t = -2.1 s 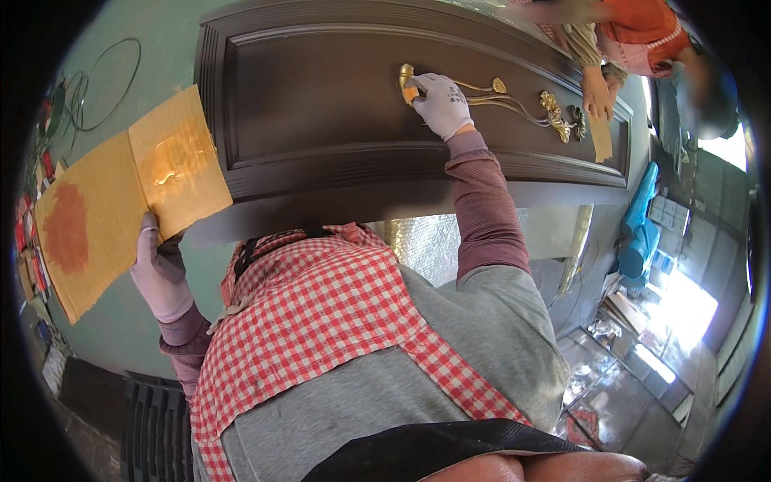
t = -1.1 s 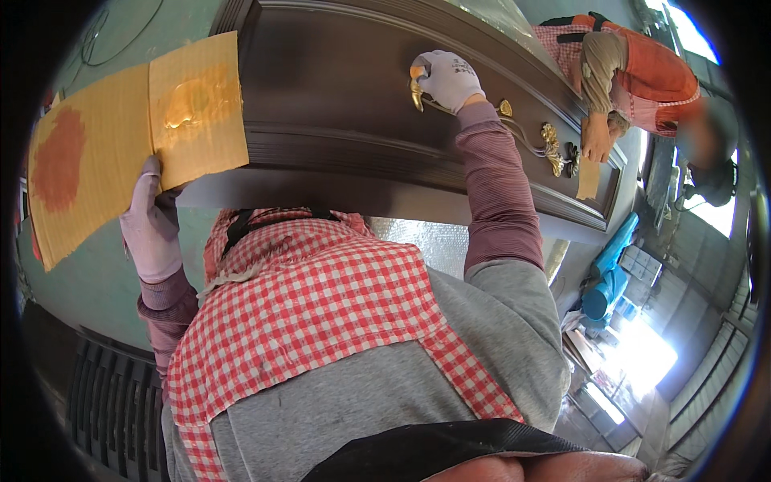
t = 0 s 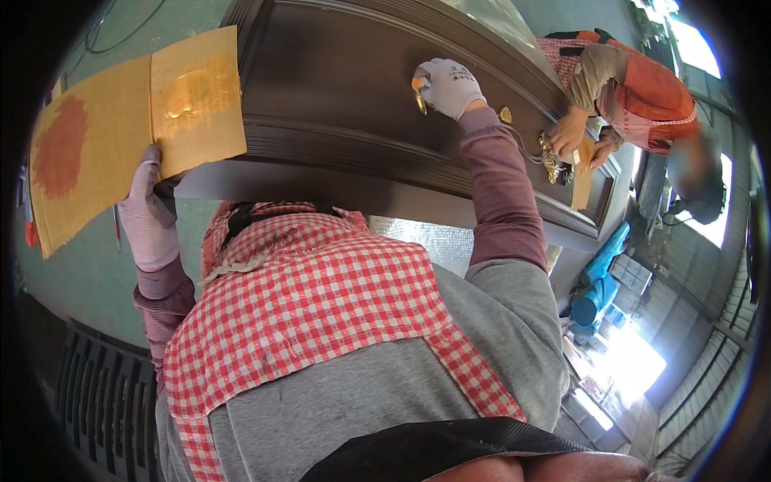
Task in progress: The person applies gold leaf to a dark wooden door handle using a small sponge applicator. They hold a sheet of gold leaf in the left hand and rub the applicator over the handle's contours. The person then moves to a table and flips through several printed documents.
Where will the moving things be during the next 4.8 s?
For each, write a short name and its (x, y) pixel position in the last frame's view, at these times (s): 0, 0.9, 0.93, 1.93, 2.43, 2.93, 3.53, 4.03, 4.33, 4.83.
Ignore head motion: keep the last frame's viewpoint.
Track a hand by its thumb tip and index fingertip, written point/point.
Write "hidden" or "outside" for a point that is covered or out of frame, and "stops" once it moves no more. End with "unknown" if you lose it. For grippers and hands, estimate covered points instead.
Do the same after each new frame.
cardboard paint palette: (136, 127) (139, 123) (139, 123) (136, 119) (136, 115) (136, 114) (133, 114) (135, 113) (135, 115) (140, 110)
small sponge applicator: (419, 83) (418, 98) (418, 102) (424, 111) (433, 104) (439, 101) (429, 101) (429, 88) (425, 85) (419, 82)
left hand: (165, 175)/(154, 148) (161, 174)/(157, 145) (161, 173)/(156, 145) (159, 167)/(156, 141) (159, 163)/(155, 137) (157, 160)/(151, 133) (162, 167)/(150, 138) (157, 163)/(153, 135) stops
right hand: (422, 87)/(419, 80) (425, 100)/(420, 95) (425, 103)/(420, 99) (427, 112)/(422, 104) (433, 110)/(430, 98) (440, 105)/(435, 95) (434, 102)/(426, 93) (433, 91)/(431, 79) (426, 89)/(426, 78) (418, 85)/(422, 79)

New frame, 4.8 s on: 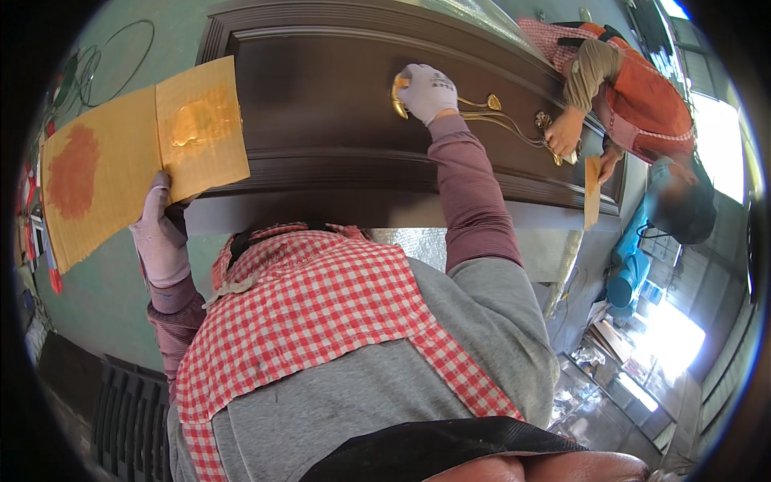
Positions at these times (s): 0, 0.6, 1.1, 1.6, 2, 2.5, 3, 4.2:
cardboard paint palette: (143, 152) (152, 147) (212, 126) (218, 113) (227, 109) (216, 122) (214, 121) (209, 125)
small sponge applicator: (401, 83) (398, 93) (369, 93) (326, 95) (439, 66) (405, 83) (414, 77) (415, 83)
left hand: (166, 193)/(164, 172) (171, 194)/(172, 167) (231, 179)/(238, 158) (249, 170)/(260, 146) (242, 158)/(248, 144) (217, 172)/(228, 151) (221, 169)/(227, 145) (216, 177)/(223, 153)
right hand: (401, 86)/(404, 79) (402, 94)/(405, 88) (373, 108)/(374, 78) (331, 105)/(319, 81) (439, 75)/(440, 59) (410, 88)/(406, 80) (413, 84)/(415, 75) (416, 89)/(418, 82)

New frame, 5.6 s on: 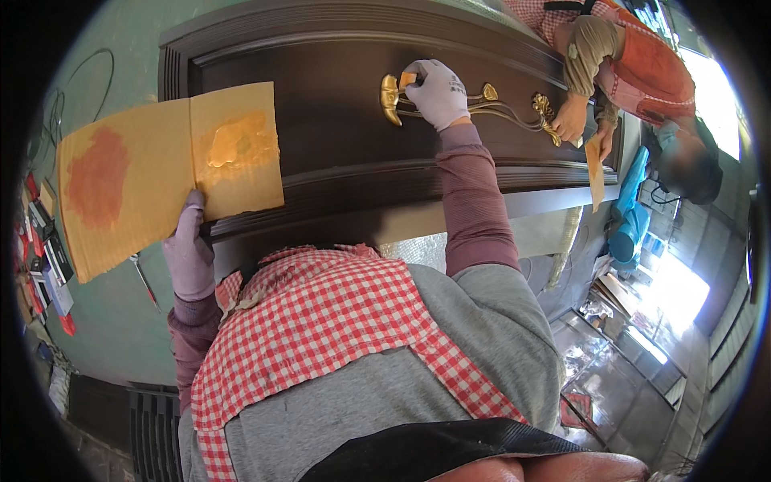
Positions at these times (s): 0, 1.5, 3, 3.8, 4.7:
cardboard paint palette: (172, 167) (212, 151) (195, 169) (195, 169) (189, 167)
small sponge applicator: (408, 80) (381, 105) (398, 112) (400, 122) (427, 110)
left hand: (192, 220)/(198, 198) (236, 208)/(244, 187) (223, 208)/(223, 195) (218, 217)/(221, 198) (208, 220)/(213, 194)
right hand: (407, 83)/(405, 75) (386, 121)/(379, 95) (400, 113)/(397, 103) (405, 123)/(401, 113) (429, 116)/(435, 105)

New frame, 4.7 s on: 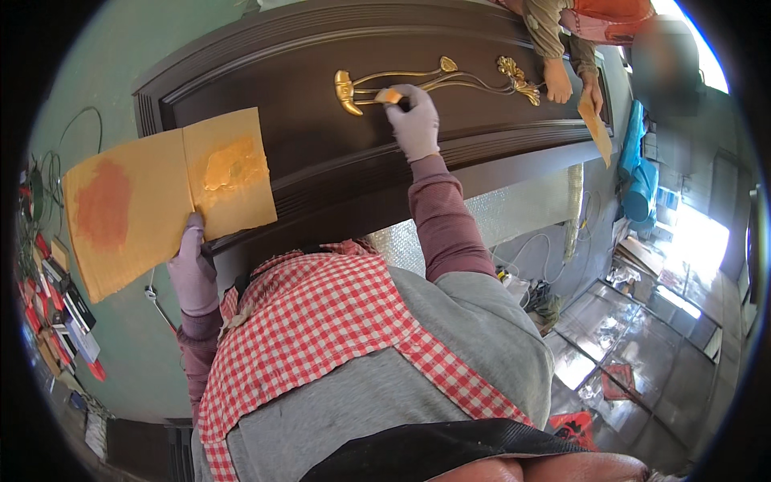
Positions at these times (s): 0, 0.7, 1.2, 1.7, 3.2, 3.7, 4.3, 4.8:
cardboard paint palette: (171, 192) (172, 185) (175, 183) (178, 183) (180, 183) (179, 185) (195, 167) (197, 164)
small sponge applicator: (390, 96) (430, 90) (417, 96) (400, 100) (370, 101) (364, 101) (364, 93) (286, 142)
left hand: (196, 238)/(196, 212) (197, 232)/(198, 211) (198, 232)/(201, 206) (200, 227)/(204, 204) (201, 233)/(205, 210) (203, 230)/(205, 211) (222, 212)/(224, 197) (236, 215)/(240, 196)
right hand: (393, 101)/(397, 90) (429, 93)/(433, 87) (415, 99)/(423, 93) (401, 104)/(408, 98) (365, 106)/(375, 100) (368, 105)/(365, 96) (358, 109)/(364, 84) (299, 146)/(283, 129)

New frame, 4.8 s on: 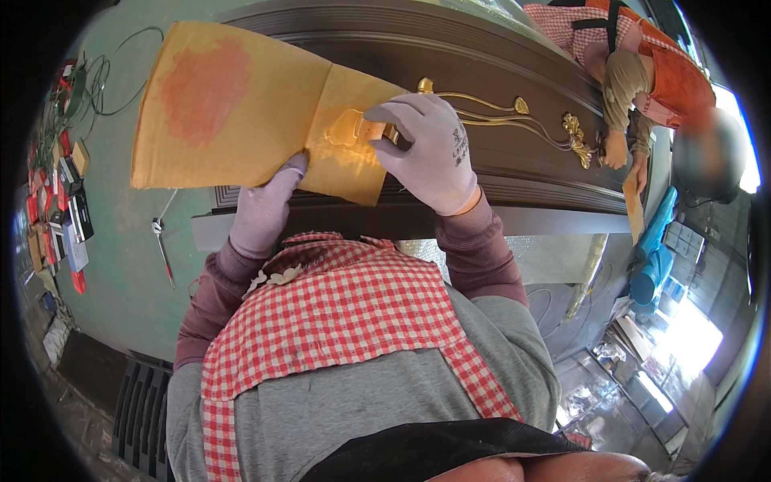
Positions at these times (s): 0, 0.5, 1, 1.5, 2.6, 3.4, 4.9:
cardboard paint palette: (272, 117) (257, 123) (250, 124) stops
small sponge applicator: (375, 129) (464, 100) (445, 102) (460, 104) (468, 109) (479, 114) (522, 124)
left hand: (295, 180)/(304, 164) (265, 176)/(274, 157) (257, 176)/(269, 154) (254, 182)/(267, 157) (250, 180)/(260, 160) (250, 180)/(262, 156) (248, 178)/(265, 151)
right hand: (384, 137)/(377, 116) (469, 105)/(467, 92) (450, 107)/(446, 96) (460, 108)/(459, 100) (471, 114)/(470, 105) (480, 118)/(483, 111) (518, 127)/(524, 123)

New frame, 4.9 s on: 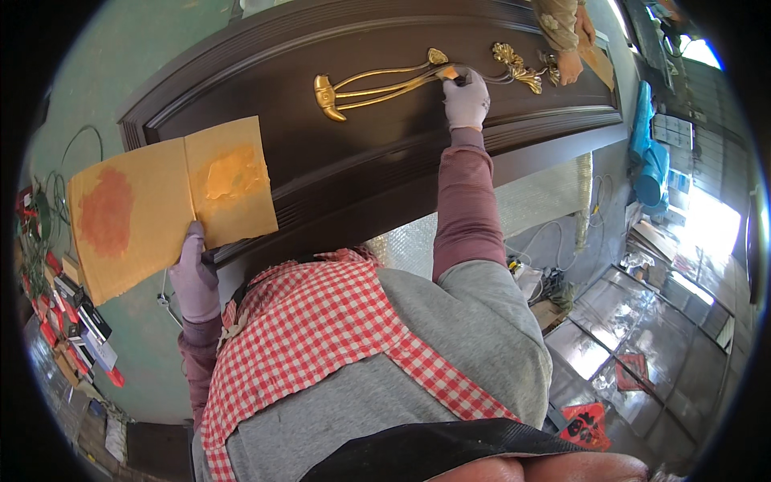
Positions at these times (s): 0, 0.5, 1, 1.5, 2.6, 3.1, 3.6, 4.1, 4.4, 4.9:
cardboard paint palette: (172, 200) (172, 198) (173, 197) (174, 196) (181, 183) (174, 181) (184, 181) (177, 188) stops
small sponge applicator: (448, 74) (425, 77) (426, 76) (423, 64) (364, 68) (257, 143) (400, 69) (365, 76) (356, 80) (370, 75)
left hand: (195, 248)/(196, 220) (197, 250)/(199, 226) (195, 246)/(198, 219) (197, 241)/(199, 220) (210, 226)/(211, 210) (222, 226)/(223, 210) (212, 218)/(214, 205) (202, 227)/(207, 220) stops
right hand: (445, 78)/(450, 72) (422, 80)/(429, 75) (424, 79)/(431, 73) (423, 68)/(428, 61) (361, 78)/(363, 66) (270, 144)/(255, 133) (395, 69)/(401, 62) (363, 83)/(369, 73) (355, 86)/(360, 76) (369, 81)/(374, 74)

